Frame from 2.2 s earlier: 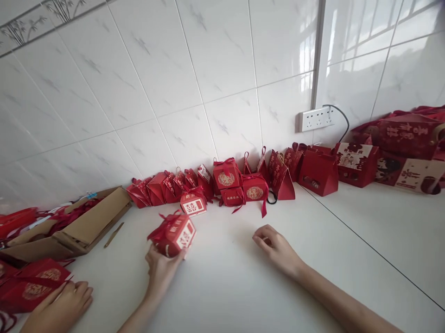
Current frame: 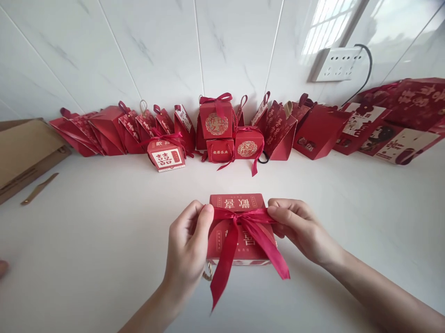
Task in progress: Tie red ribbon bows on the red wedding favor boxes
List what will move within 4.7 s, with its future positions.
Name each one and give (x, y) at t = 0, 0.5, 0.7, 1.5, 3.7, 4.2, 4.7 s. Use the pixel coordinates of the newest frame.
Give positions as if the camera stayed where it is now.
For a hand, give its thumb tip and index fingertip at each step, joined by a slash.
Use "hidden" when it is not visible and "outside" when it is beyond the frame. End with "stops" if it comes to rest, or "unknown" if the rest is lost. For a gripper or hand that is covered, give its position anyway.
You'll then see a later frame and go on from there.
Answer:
red favor box with ribbon and gold rope handles: (238, 232) (240, 231) (239, 230) (245, 221) hidden hidden hidden
left hand: (210, 206)/(198, 234) (210, 206)/(199, 233) (210, 206)/(197, 232) (241, 250)/(244, 264) unknown
right hand: (266, 206)/(287, 228) (266, 207)/(287, 222) (270, 203)/(276, 213) (247, 239)/(283, 190) unknown

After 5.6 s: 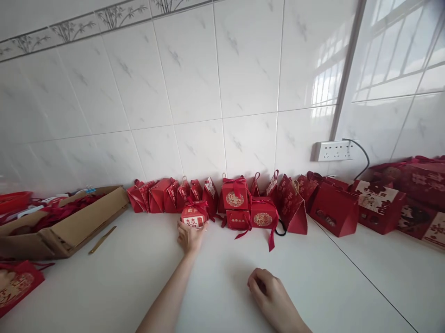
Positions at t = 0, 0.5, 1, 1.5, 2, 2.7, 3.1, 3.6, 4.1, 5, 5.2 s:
red favor box with ribbon and red rope handles: (194, 216) (218, 234) (228, 261) (248, 316) (249, 319) (249, 330) (250, 330) (249, 331) outside outside outside
left hand: (204, 220)/(181, 217) (219, 249)/(199, 235) (221, 253)/(226, 255) (233, 275)/(234, 279) (234, 322)/(217, 322) (173, 255)/(165, 263) (170, 241)/(170, 249) (240, 301)/(235, 297) (212, 248)/(204, 278) (249, 300)/(235, 290) (246, 308)/(240, 288)
right hand: (252, 278)/(254, 290) (266, 257)/(258, 263) unknown

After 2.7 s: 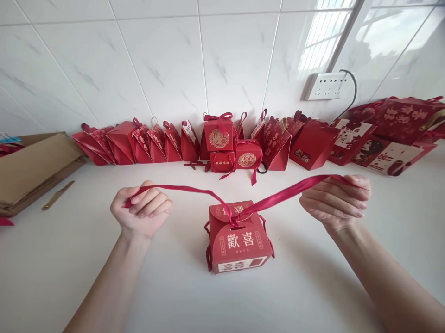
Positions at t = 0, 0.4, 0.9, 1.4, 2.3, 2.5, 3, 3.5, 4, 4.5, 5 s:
red favor box with ribbon and red rope handles: (238, 239) (236, 239) (235, 241) (239, 274) (238, 263) (235, 247) (238, 247) (236, 243) (236, 242) (232, 230) (233, 231)
left hand: (141, 193)/(133, 203) (137, 183)/(140, 191) (223, 223)/(219, 221) (188, 167)/(181, 202) (236, 216)/(220, 213) (230, 227)/(223, 213) (223, 216)/(226, 223) (219, 211)/(223, 219) (223, 210)/(225, 218) (222, 201)/(223, 207) (229, 209)/(232, 211)
right hand: (336, 178)/(360, 207) (338, 161)/(342, 186) (250, 214)/(250, 214) (314, 148)/(307, 175) (233, 210)/(223, 219) (237, 215)/(229, 221) (234, 215)/(234, 221) (237, 216)/(235, 218) (239, 216)/(240, 217) (235, 208)/(235, 208) (246, 214)/(240, 214)

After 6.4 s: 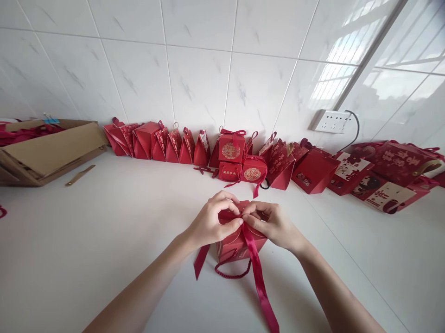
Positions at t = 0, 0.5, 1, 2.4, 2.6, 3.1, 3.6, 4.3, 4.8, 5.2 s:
left hand: (239, 219)/(238, 220) (237, 218)/(237, 220) (235, 216)/(236, 221) (220, 205)/(228, 208) (231, 221)/(237, 212) (240, 220)/(237, 222) (237, 216)/(232, 220) (235, 211)/(230, 217) stops
right hand: (244, 216)/(244, 223) (245, 221)/(246, 225) (243, 220)/(244, 225) (250, 232)/(250, 233) (245, 232)/(247, 233) (247, 232)/(260, 230) (253, 200)/(266, 224) (270, 198)/(273, 219) (244, 210)/(249, 220) (257, 199)/(258, 214)

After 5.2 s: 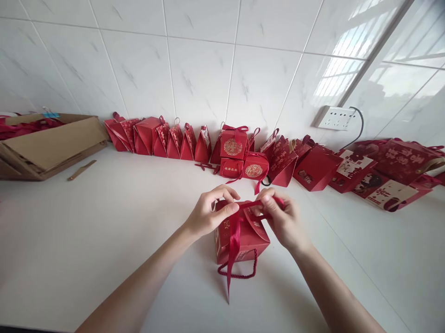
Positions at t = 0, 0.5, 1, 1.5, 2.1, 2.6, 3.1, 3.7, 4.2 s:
left hand: (239, 207)/(233, 213) (234, 198)/(230, 206) (232, 198)/(228, 206) (219, 199)/(224, 190) (180, 172)/(177, 170) (186, 164)/(179, 160) (176, 159)/(180, 166) (178, 159)/(180, 168) (188, 160)/(187, 173)
right hand: (259, 195)/(260, 210) (273, 196)/(259, 210) (301, 187)/(301, 202) (287, 180)/(290, 199) (307, 174)/(290, 193) (290, 184)/(283, 191) (289, 181)/(274, 183) (307, 176)/(280, 177) (289, 177)/(272, 184)

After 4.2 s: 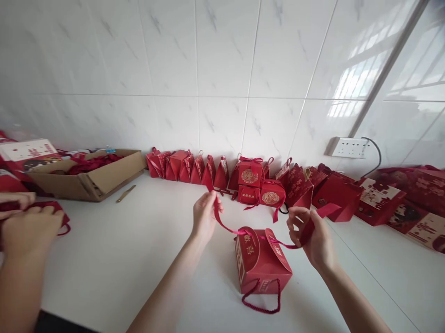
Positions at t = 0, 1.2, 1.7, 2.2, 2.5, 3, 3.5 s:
red favor box with ribbon and red rope handles: (261, 261) (278, 238) (275, 237) (276, 234) (269, 227) (272, 233) (296, 229)
left hand: (217, 191)/(215, 201) (274, 177)/(268, 193) (255, 163)/(253, 177) (258, 161)/(259, 173) (245, 154)/(247, 165) (221, 148)/(226, 162) (214, 146)/(217, 159)
right hand: (305, 208)/(290, 213) (286, 177)/(281, 196) (276, 184)/(270, 194) (279, 184)/(275, 195) (293, 186)/(291, 199) unknown

